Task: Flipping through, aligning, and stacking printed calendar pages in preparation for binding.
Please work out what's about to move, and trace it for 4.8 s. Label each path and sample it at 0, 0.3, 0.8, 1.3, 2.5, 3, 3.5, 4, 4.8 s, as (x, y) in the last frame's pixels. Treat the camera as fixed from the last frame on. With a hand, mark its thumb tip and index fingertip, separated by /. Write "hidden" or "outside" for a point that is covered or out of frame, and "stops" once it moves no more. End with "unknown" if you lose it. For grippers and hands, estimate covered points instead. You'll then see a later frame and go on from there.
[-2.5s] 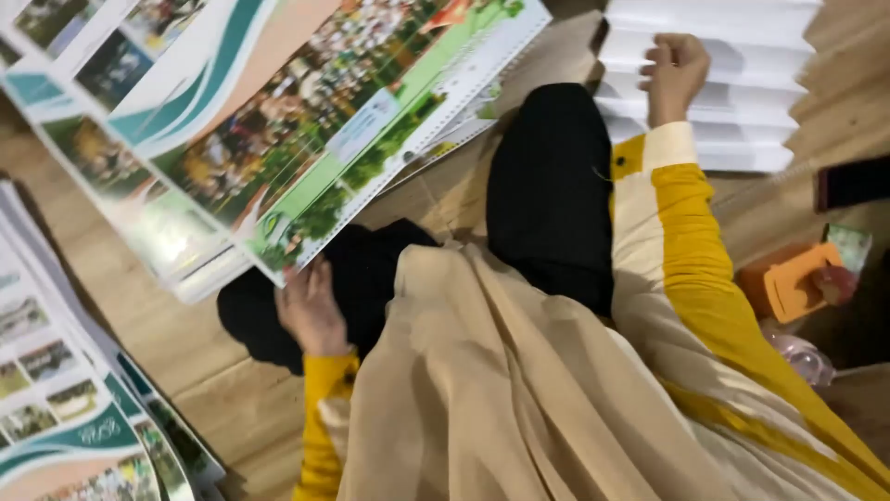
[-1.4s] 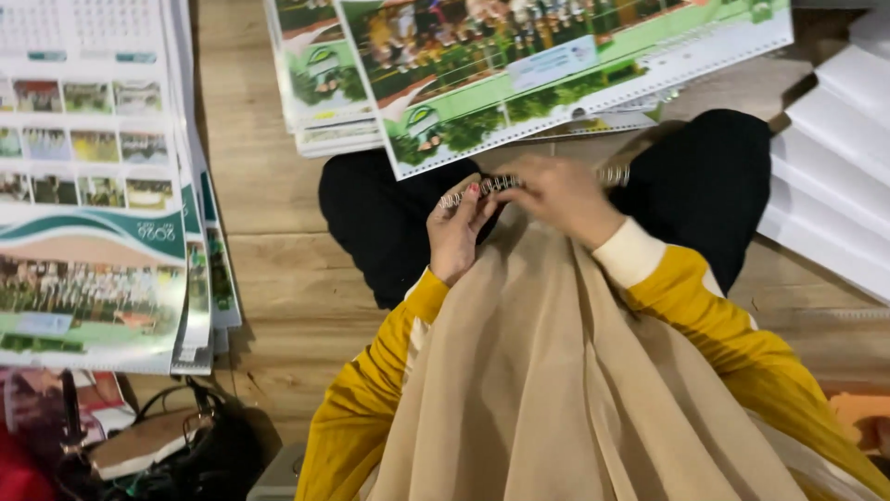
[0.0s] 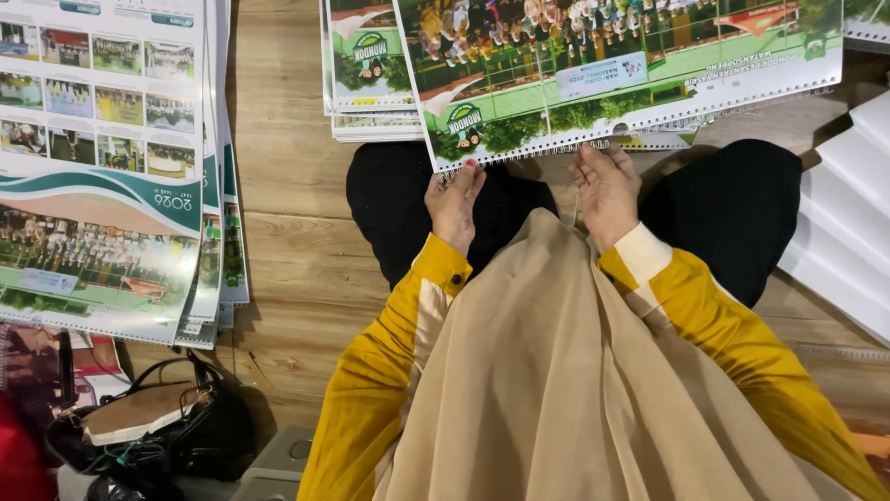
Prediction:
2026 photo wall calendar: (605, 35) (608, 33) (606, 39) (606, 37) (619, 33) (623, 34) (626, 37) (622, 40) (463, 24)
wire binding coil: (521, 157) (522, 155) (520, 157) (522, 156) (517, 158) (517, 158) (516, 164) (517, 170) (495, 221)
left hand: (472, 163)/(460, 164) (468, 160)/(456, 165) (471, 161)/(460, 169) (473, 162)/(462, 177) (468, 163)/(458, 163) (459, 168)/(446, 165) (454, 174)/(450, 177) (454, 170)/(434, 175) (417, 187)/(392, 185)
right hand: (585, 145)/(606, 146) (585, 147)/(612, 146) (588, 143)/(616, 140) (591, 145)/(619, 139) (581, 133)/(585, 152) (595, 132)/(595, 146) (593, 136)/(600, 146) (598, 136)/(614, 147) (565, 233)/(574, 220)

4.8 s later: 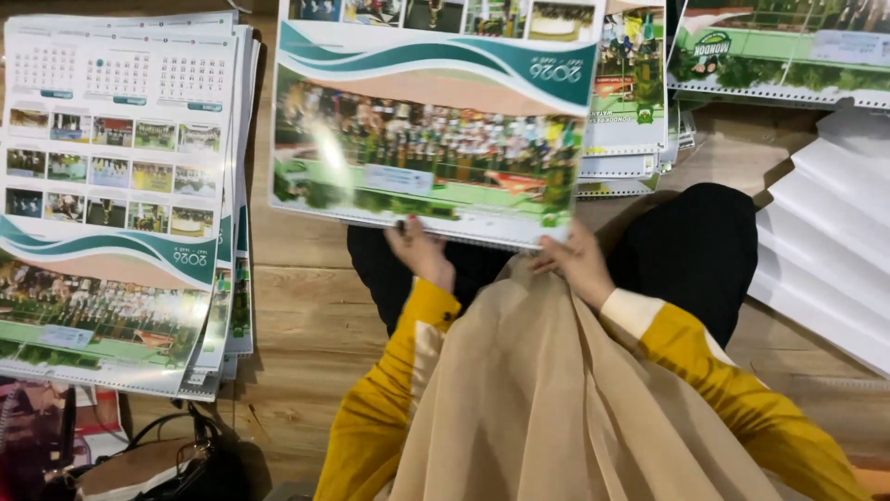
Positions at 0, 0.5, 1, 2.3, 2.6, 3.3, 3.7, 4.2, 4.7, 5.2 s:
2026 photo wall calendar: (434, 70) (246, 163) (149, 224) (367, 143) stops
wire binding coil: (480, 239) (260, 355) (152, 405) hidden hidden hidden hidden hidden hidden hidden
2026 photo wall calendar: (786, 42) (786, 42) (786, 42) (786, 42) (786, 42) (786, 42) (786, 42) (786, 42) (786, 42) (836, 90)
left hand: (413, 220)/(392, 222) (187, 322)/(170, 319) (29, 404)/(41, 407) (594, 186)/(594, 139) (589, 180)/(591, 142) (566, 164)/(618, 147) (579, 189)/(612, 148) (572, 196)/(602, 149) (567, 167)/(590, 140) (559, 163)/(587, 141)
right hand: (536, 237)/(543, 228) (535, 265)/(524, 251) (597, 213)/(590, 202) (674, 172)/(687, 175) (675, 172)/(684, 167) (670, 172)/(674, 154) (654, 169)/(662, 147) (648, 175)/(644, 164) (674, 135)/(671, 128) (810, 152)/(821, 148)

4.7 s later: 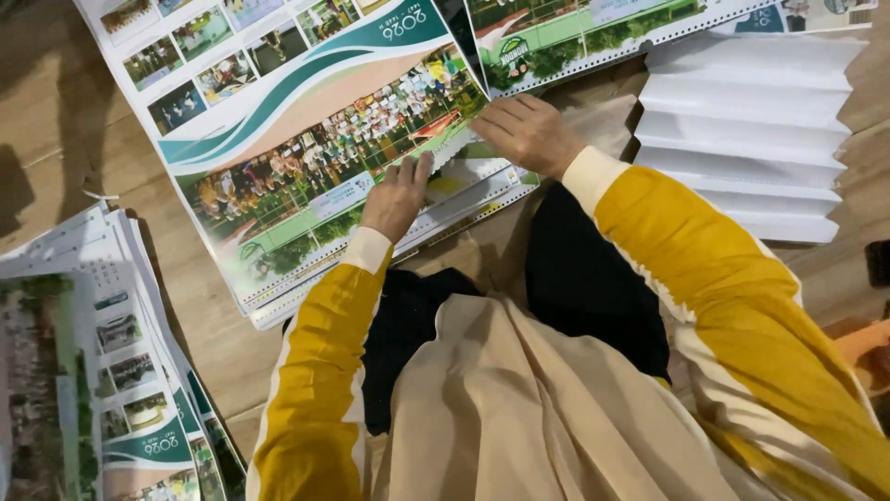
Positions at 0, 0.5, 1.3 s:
2026 photo wall calendar: (591, 28) (585, 37) (667, 68)
right hand: (480, 128)/(474, 123) (623, 70)/(634, 60) (653, 144)/(664, 139)

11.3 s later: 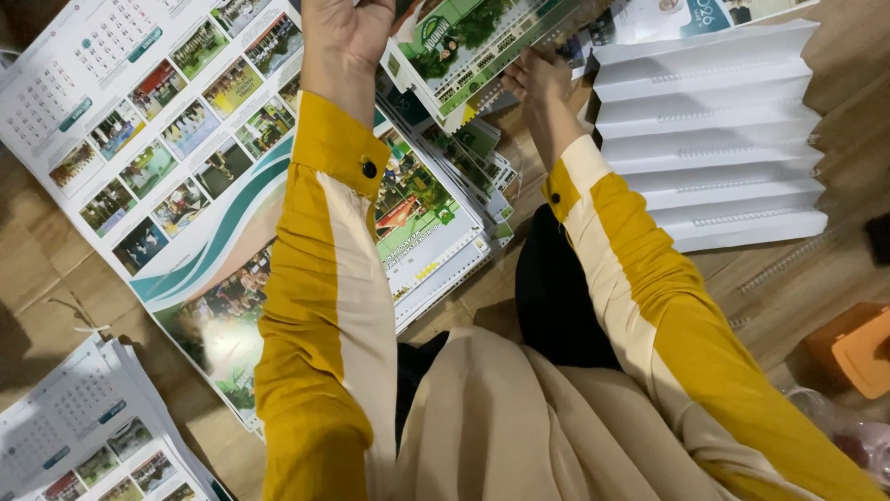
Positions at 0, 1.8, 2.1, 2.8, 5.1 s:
2026 photo wall calendar: hidden hidden hidden (532, 53) outside
right hand: (527, 50)/(529, 47) (542, 31)/(538, 19) (531, 21)/(531, 23) (589, 53)/(598, 56) unknown

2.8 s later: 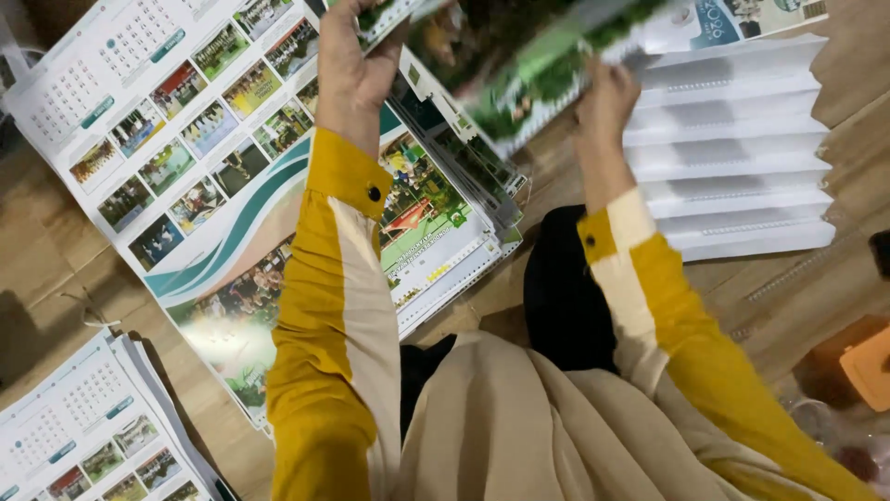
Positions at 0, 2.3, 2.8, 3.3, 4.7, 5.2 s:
2026 photo wall calendar: (542, 56) outside outside (427, 216) (572, 59) (588, 54)
left hand: outside (771, 318)/(701, 312) (564, 128)/(517, 42) (246, 221)/(175, 187) (384, 283)/(360, 256) (375, 286)/(359, 251)

